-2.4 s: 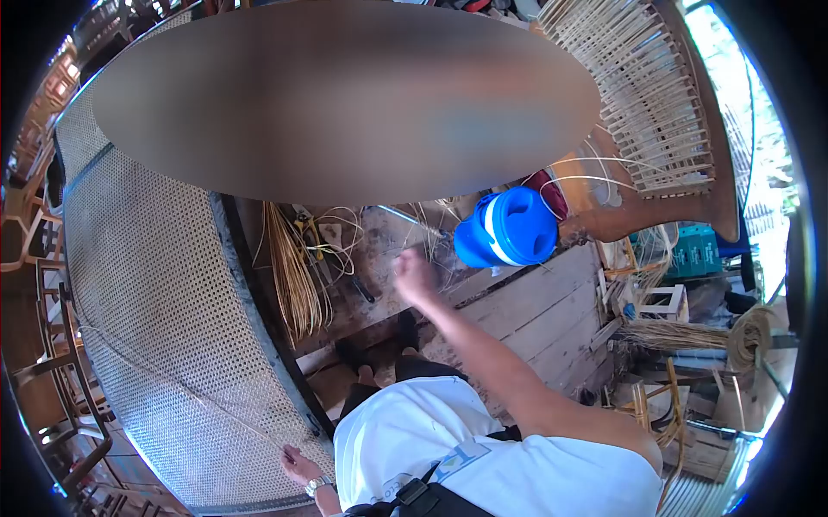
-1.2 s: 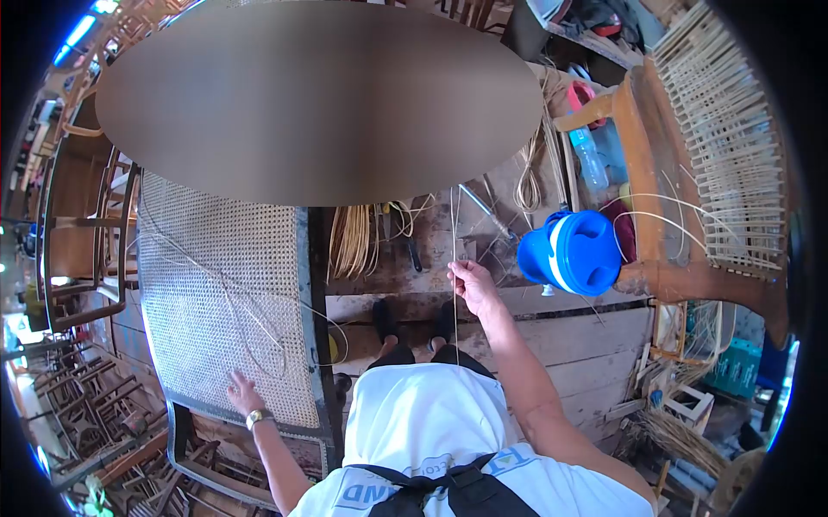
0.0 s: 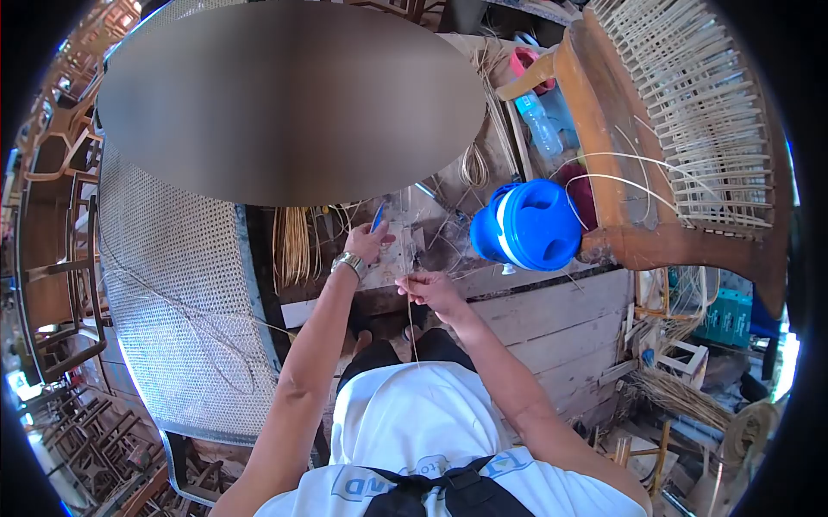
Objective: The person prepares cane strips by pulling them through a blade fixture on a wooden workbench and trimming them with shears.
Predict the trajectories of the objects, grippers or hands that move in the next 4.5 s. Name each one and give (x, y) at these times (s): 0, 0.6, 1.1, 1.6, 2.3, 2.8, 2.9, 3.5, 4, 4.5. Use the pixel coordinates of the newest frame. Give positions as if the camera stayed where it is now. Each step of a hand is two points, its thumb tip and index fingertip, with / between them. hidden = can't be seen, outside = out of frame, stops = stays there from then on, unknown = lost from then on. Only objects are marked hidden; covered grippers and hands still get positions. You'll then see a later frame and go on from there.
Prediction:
yellow-handled pruning shears: (340, 200) (340, 200) (340, 200) (317, 188) (378, 94) (416, 200) (417, 205) (394, 239) (433, 257) (416, 309)
blue-handled knife: (376, 221) (378, 223) (380, 245) (371, 270) (362, 246) (361, 243) (358, 242) (348, 235) (331, 241) (331, 246)
thin cane strip: (408, 287) (419, 256) (375, 227) (366, 244) (374, 282) (383, 288) (383, 286) (384, 279) (378, 269) (398, 256)
left hand: (389, 224)/(385, 230) (395, 224)/(393, 236) (391, 250)/(393, 256) (380, 275)/(381, 280) (372, 257)/(372, 265) (373, 251)/(372, 259) (371, 248)/(369, 258) (360, 242)/(364, 248) (342, 245)/(345, 253) (342, 235)/(349, 244)
right hand: (402, 282)/(398, 285) (418, 253)/(418, 256) (344, 168)/(342, 168) (316, 176)/(324, 173) (405, 73)/(385, 82) (421, 211)/(419, 181) (423, 221)/(420, 183) (404, 233)/(398, 223) (439, 254)/(435, 248) (404, 326)/(404, 308)

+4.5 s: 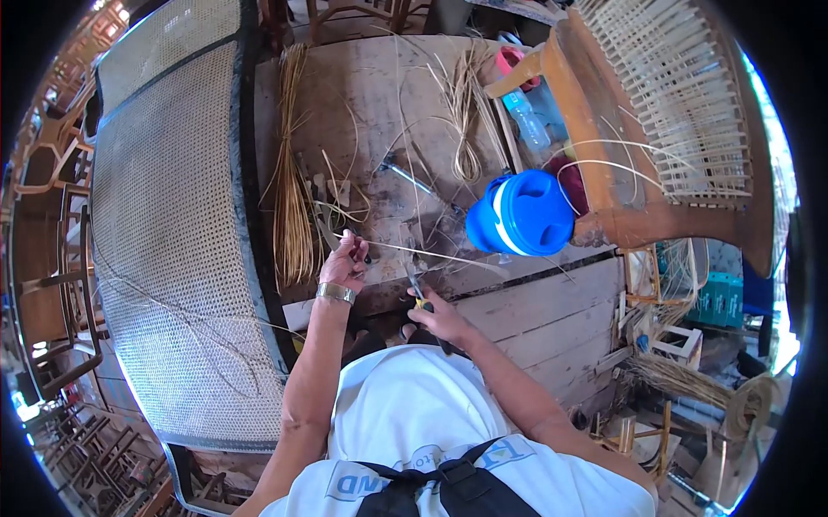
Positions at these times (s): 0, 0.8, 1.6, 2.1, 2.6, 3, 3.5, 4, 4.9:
yellow-handled pruning shears: (422, 299) (432, 293) (503, 334) (492, 295) (425, 245) (415, 250) (478, 304) (494, 312) (480, 349)
blue-handled knife: (333, 243) (322, 254) (407, 200) (414, 155) (369, 175) (376, 173) (368, 220) outside (453, 231)
thin cane strip: (401, 248) (398, 257) (407, 148) (421, 190) (376, 192) (382, 184) (377, 203) outside hidden
left hand: (345, 230)/(352, 238) (337, 245)/(344, 253) (421, 160)/(408, 169) (425, 172)/(417, 177) (390, 192)/(370, 196) (393, 192)/(374, 197) (379, 231)/(384, 235) (421, 4)/(416, 13) (461, 230)/(458, 240)
right hand: (411, 316)/(409, 299) (420, 297)/(418, 285) (492, 342)/(498, 330) (487, 304)/(485, 294) (430, 255)/(433, 239) (421, 260)/(423, 249) (474, 313)/(466, 307) (488, 324)/(484, 316) (470, 355)/(467, 345)

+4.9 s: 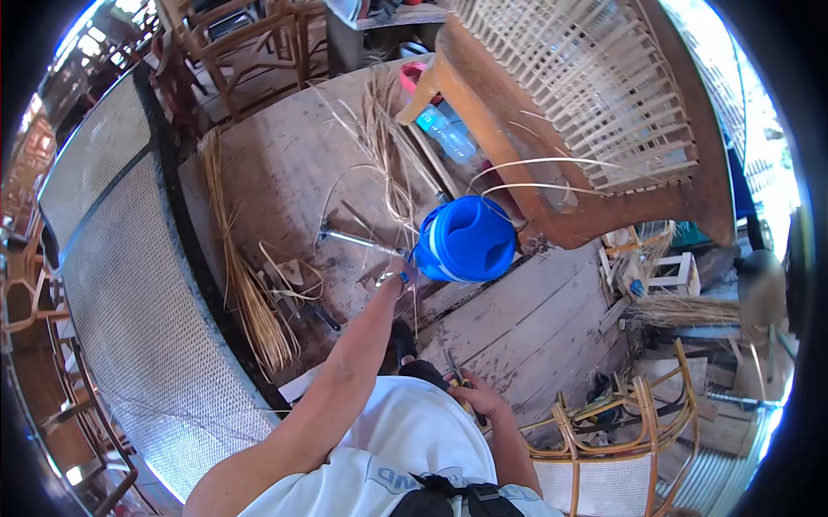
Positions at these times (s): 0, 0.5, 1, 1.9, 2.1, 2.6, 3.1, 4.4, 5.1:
yellow-handled pruning shears: (459, 381) (425, 329) (353, 234) (310, 237) stops
blue-handled knife: (405, 274) (344, 288) (291, 380) (243, 343) (266, 331) (237, 336) (240, 332) (255, 317) (259, 427)
long pale cane strip: hidden hidden hidden hidden hidden (262, 342) (262, 338) (390, 392) (392, 439)
left hand: (412, 271)/(413, 281) (347, 292)/(353, 296) (301, 386)/(312, 384) (249, 343)/(258, 342) (275, 333)/(270, 335) (247, 339)/(258, 343) (252, 333)/(255, 333) (257, 312)/(264, 305) (278, 430)/(269, 435)
right hand: (451, 391)/(447, 380) (411, 332)/(407, 328) (328, 232)/(332, 232) (293, 302)/(296, 294) (290, 342)/(293, 340) (268, 343)/(266, 344) (269, 343)/(268, 344) (552, 447)/(559, 445) (502, 436)/(505, 435)

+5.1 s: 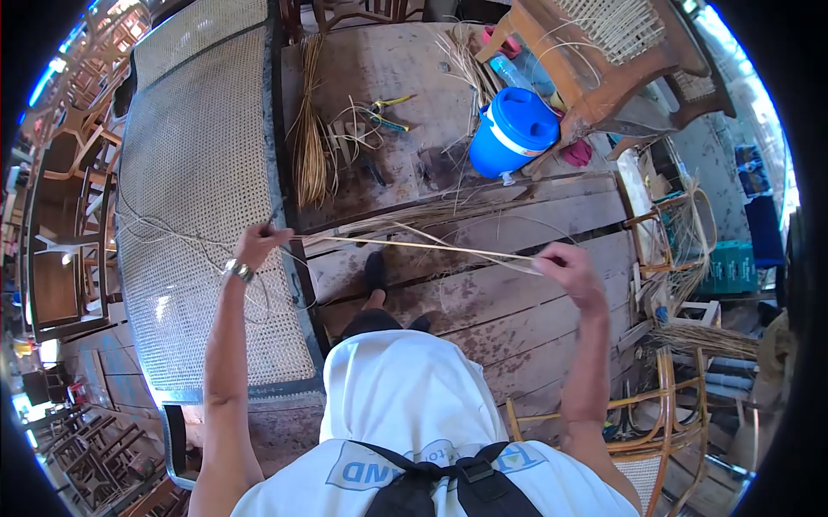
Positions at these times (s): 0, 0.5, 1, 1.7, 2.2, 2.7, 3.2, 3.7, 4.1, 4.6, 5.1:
blue-handled knife: (270, 224) (268, 226) (278, 222) (414, 247) (331, 69) (368, 108) (396, 140) (393, 90) (402, 126) (408, 137) (409, 144)
long pale cane strip: (414, 246) (425, 258) (448, 258) (440, 241) (404, 156) (420, 72) (417, 146) (418, 134) (424, 143) (423, 159) (422, 153)
left hand: (288, 234)/(274, 241) (289, 237)/(276, 245) (294, 232)/(282, 241) (431, 271)/(427, 275) (346, 78)/(345, 75) outside (411, 147)/(410, 154) (406, 91)/(403, 96) (418, 130)/(412, 138) (416, 149)/(413, 148) (417, 149)/(413, 149)
right hand: (539, 264)/(542, 269) (573, 278)/(579, 283) (586, 281)/(593, 282) (475, 297)/(472, 278) (546, 344)/(543, 353) (454, 183)/(453, 193) (422, 147)/(420, 153) (433, 180)/(429, 187) (431, 157)/(429, 162) (434, 177)/(437, 179) (433, 175)/(435, 172)

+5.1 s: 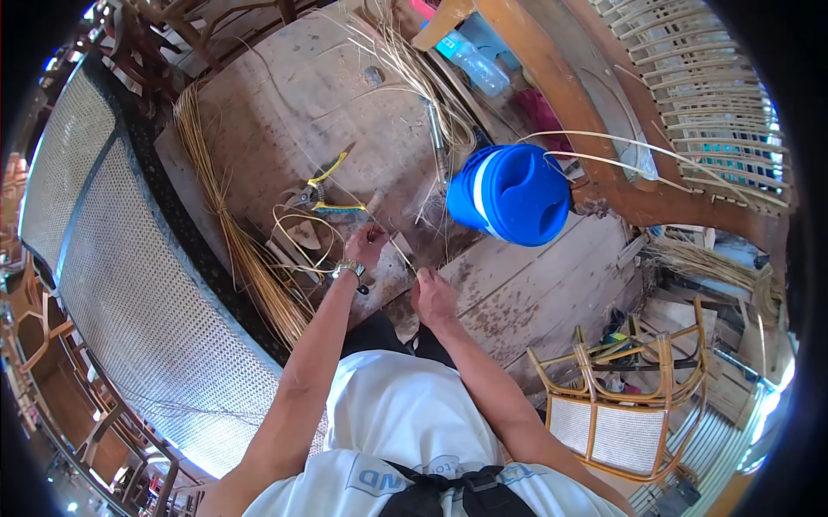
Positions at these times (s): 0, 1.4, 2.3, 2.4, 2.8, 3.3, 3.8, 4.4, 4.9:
blue-handled knife: (374, 230) (395, 267) (393, 263) stops
long pale cane strip: (396, 247) (385, 234) (396, 249) (396, 247) (394, 246) (392, 245) (400, 256) (418, 274) (411, 269)
left hand: (387, 236)/(381, 234) (385, 266)/(384, 267) (382, 271)/(384, 265) (383, 271)/(385, 264) (386, 268)/(385, 263) (386, 266)/(388, 263) stops
right hand: (421, 283)/(423, 278) (415, 278)/(419, 280) (423, 293)/(430, 302) (423, 293)/(438, 294) (419, 294)/(426, 288) (370, 224)/(374, 216) (419, 287)/(421, 296) (462, 336)/(467, 333) (423, 285)/(424, 288)

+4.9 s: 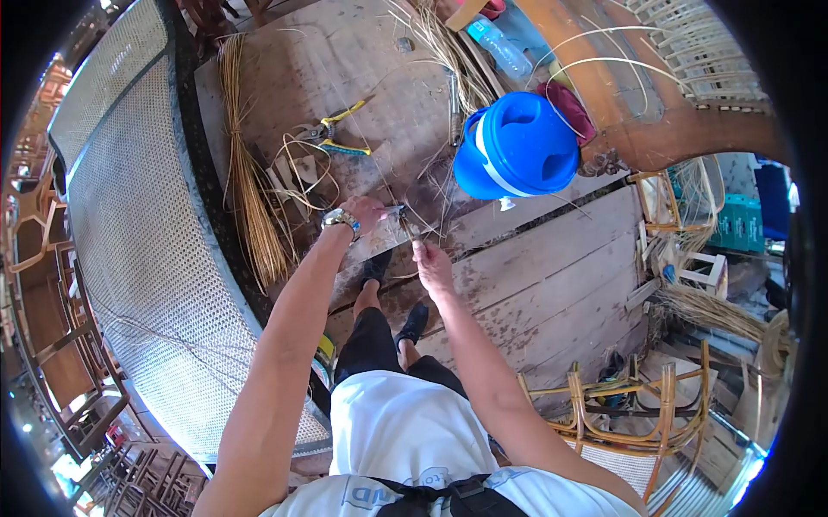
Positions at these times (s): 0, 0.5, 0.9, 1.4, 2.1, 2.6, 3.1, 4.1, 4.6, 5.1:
long pale cane strip: (405, 225) (412, 237) (406, 227) (409, 232) (398, 210) (409, 236) (410, 238) (411, 241) (404, 223) (482, 355)
right hand: (414, 243)/(415, 251) (443, 333)/(459, 321) (413, 247)/(417, 257) (428, 307)/(441, 294) (412, 237)/(420, 246) (427, 295)/(444, 275) (429, 276)/(436, 283) (452, 336)/(458, 340) (413, 240)/(415, 257) (509, 438)/(508, 442)

